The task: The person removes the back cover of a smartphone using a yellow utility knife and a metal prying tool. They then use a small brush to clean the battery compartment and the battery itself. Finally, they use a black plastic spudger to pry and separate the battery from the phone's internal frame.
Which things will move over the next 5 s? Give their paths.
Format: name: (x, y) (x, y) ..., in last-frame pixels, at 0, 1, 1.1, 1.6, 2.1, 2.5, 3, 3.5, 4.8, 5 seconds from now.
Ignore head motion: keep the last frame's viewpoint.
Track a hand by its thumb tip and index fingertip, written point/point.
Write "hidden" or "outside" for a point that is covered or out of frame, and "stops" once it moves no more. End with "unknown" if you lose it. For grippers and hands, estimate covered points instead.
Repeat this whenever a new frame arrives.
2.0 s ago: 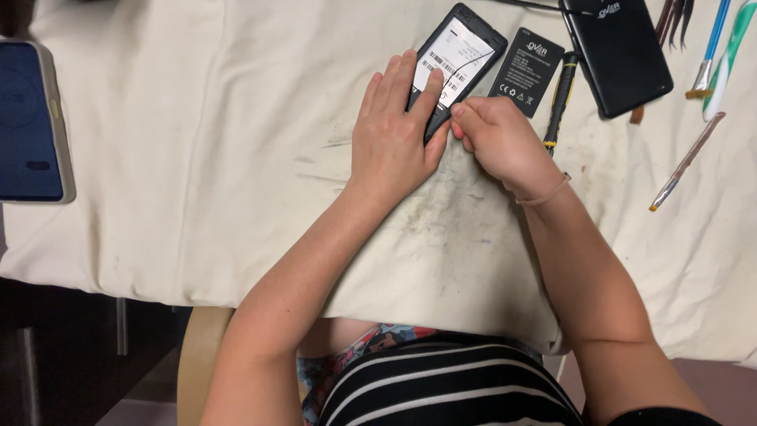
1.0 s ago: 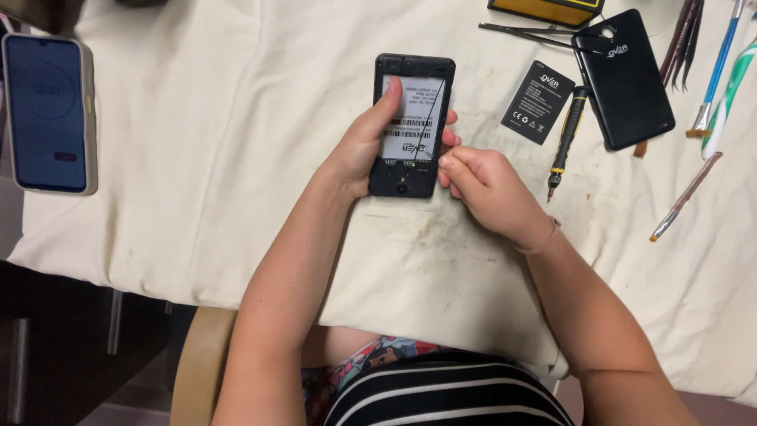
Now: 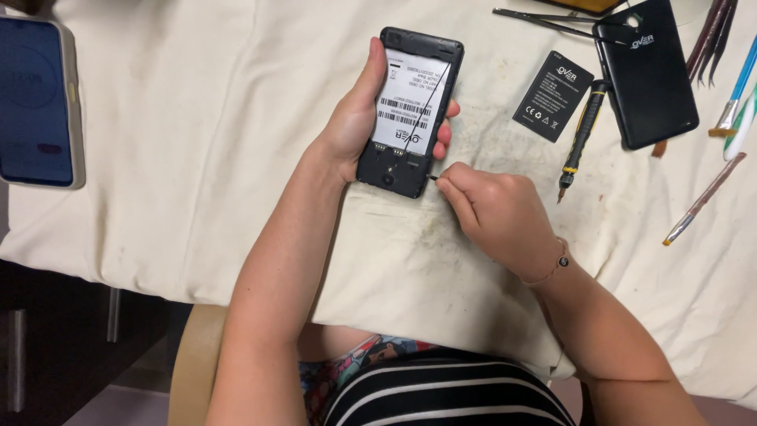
black smartphone body with white barcode label: (409, 112) (405, 107) (405, 109) (415, 122) (413, 121) (409, 116) (427, 132) (437, 132) (399, 105) (400, 102)
black straight tweezers: (435, 179) (438, 175) (435, 178) (431, 193) (428, 193) (428, 188) hidden hidden (440, 172) (444, 166)
left hand: (374, 39)/(453, 90) (360, 38)/(446, 80) (362, 39)/(447, 82) (388, 51)/(459, 114) (384, 49)/(456, 106) (376, 43)/(454, 92) (429, 62)/(469, 129) (435, 79)/(466, 138) (361, 42)/(446, 89) (352, 46)/(442, 82)
right hand: (445, 182)/(462, 201) (447, 178)/(445, 202) (445, 182)/(449, 207) (437, 197)/(452, 212) (434, 199)/(446, 212) (432, 193)/(446, 217) (426, 202)/(444, 225) (443, 200)/(459, 219) (448, 177)/(450, 209) (449, 165)/(455, 196)

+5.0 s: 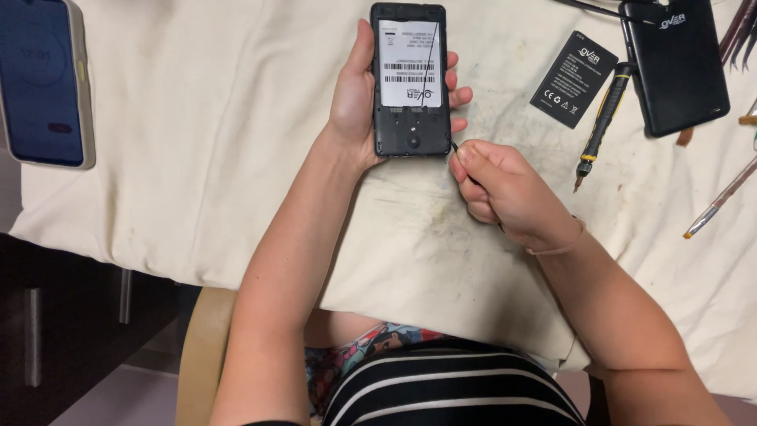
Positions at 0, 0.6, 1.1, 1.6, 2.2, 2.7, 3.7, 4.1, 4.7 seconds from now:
black smartphone body with white barcode label: (410, 80) (399, 77) (406, 84) (406, 79) (408, 77) (399, 81) (391, 69) (395, 64) (402, 65)
black straight tweezers: (455, 148) (451, 148) (443, 169) (445, 159) hidden hidden (456, 134) (462, 130) hidden
left hand: (361, 20)/(455, 59) (349, 19)/(440, 51) (370, 16)/(455, 69) (360, 11)/(450, 57) (352, 31)/(447, 41) (332, 85)/(424, 33) (323, 34)/(418, 21) (326, 38)/(424, 21) (336, 45)/(437, 21)
right hand: (460, 147)/(465, 180) (460, 152)/(466, 186) (450, 168)/(458, 200) (454, 164)/(456, 197) (473, 144)/(468, 177) (473, 128)/(470, 161) (464, 138)/(458, 170) (470, 133)/(466, 167) (465, 135)/(465, 169)

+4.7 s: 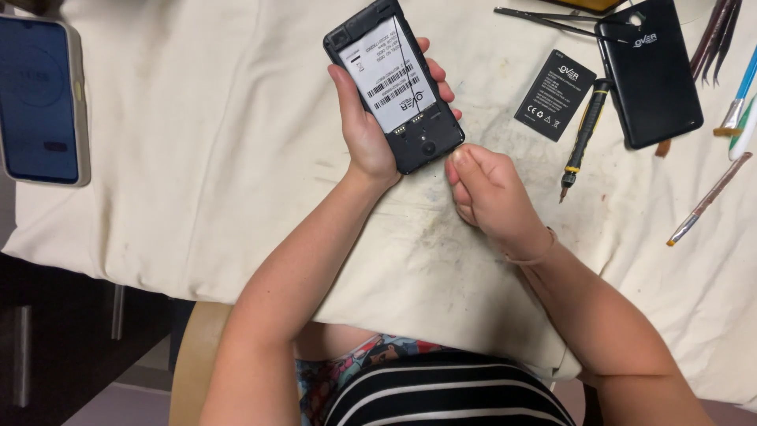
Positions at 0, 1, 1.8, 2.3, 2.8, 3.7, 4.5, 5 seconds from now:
black straight tweezers: hidden hidden (452, 204) (448, 202) (491, 178) (471, 147) (471, 149) (493, 134)
left hand: (330, 67)/(426, 44) (326, 73)/(410, 40) (335, 77)/(418, 41) (308, 79)/(389, 42) (441, 103)/(395, 49) (457, 110)/(414, 66) (459, 113)/(401, 63) (449, 94)/(394, 58)
right hand: (456, 151)/(457, 184) (434, 167)/(434, 197) (432, 165)/(440, 195) (431, 168)/(430, 207) (469, 150)/(496, 184) (471, 150)/(499, 185) (475, 150)/(495, 189) (489, 141)/(494, 126)

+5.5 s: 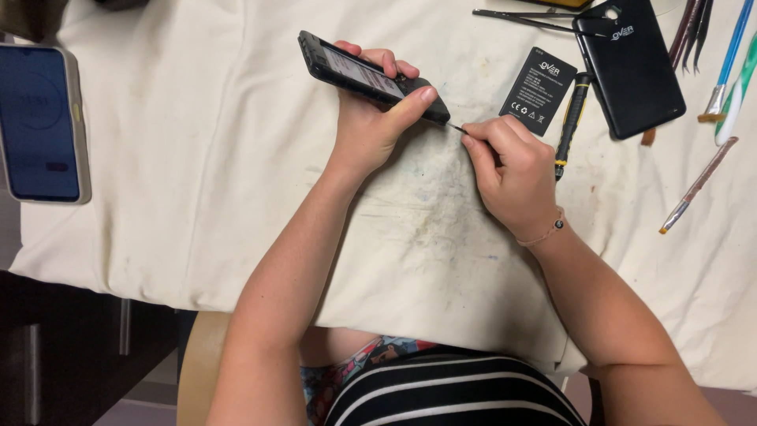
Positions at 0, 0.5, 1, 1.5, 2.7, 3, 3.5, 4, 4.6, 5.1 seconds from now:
black smartphone body with white barcode label: (371, 78) (375, 82) (396, 90) (397, 101) (399, 100) (400, 99) (413, 108) (417, 109) (426, 107) (446, 107)
black straight tweezers: (480, 142) (464, 128) (483, 129) (482, 128) (485, 132) (470, 117) (469, 119) (468, 121) (460, 129) hidden
left hand: (428, 90)/(375, 63) (435, 96)/(389, 69) (405, 168)/(374, 46) (446, 138)/(386, 66) (443, 125)/(398, 60) (442, 124)/(398, 61) (451, 131)/(413, 68) (419, 152)/(412, 61) (426, 148)/(416, 61) (449, 150)/(434, 63)
right hand: (473, 133)/(467, 134) (478, 123)/(479, 150) (482, 123)/(477, 126) (477, 124)/(476, 126) (473, 124)/(474, 131) (467, 120)/(458, 159) (456, 131)/(459, 170) (468, 125)/(470, 164) (461, 134)/(474, 170) (452, 148)/(471, 178)

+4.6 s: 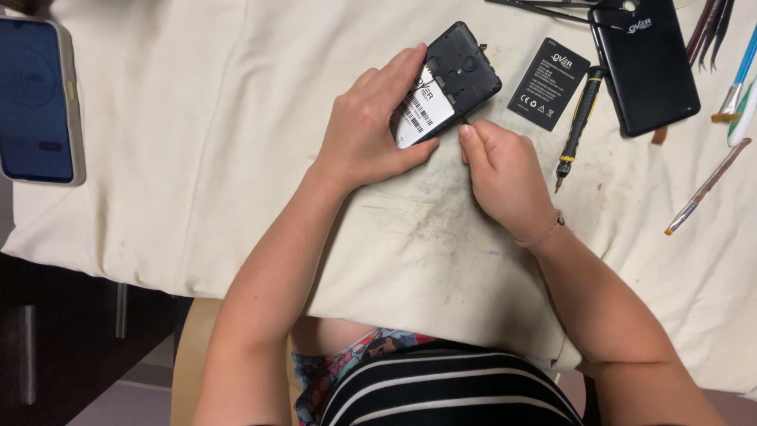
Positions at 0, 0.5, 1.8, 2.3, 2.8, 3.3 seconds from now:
black smartphone body with white barcode label: (431, 97) (452, 98) (454, 80) (456, 82) (465, 82) (448, 85)
left hand: (429, 139)/(422, 49) (453, 142)/(440, 52) (436, 167)/(418, 79) (436, 162)/(419, 80) (444, 165)/(433, 75) (420, 153)/(409, 94)
right hand: (466, 126)/(478, 164) (456, 140)/(474, 172) (487, 119)/(490, 155) (484, 122)/(491, 161) (457, 141)/(462, 178) (470, 124)/(471, 162)

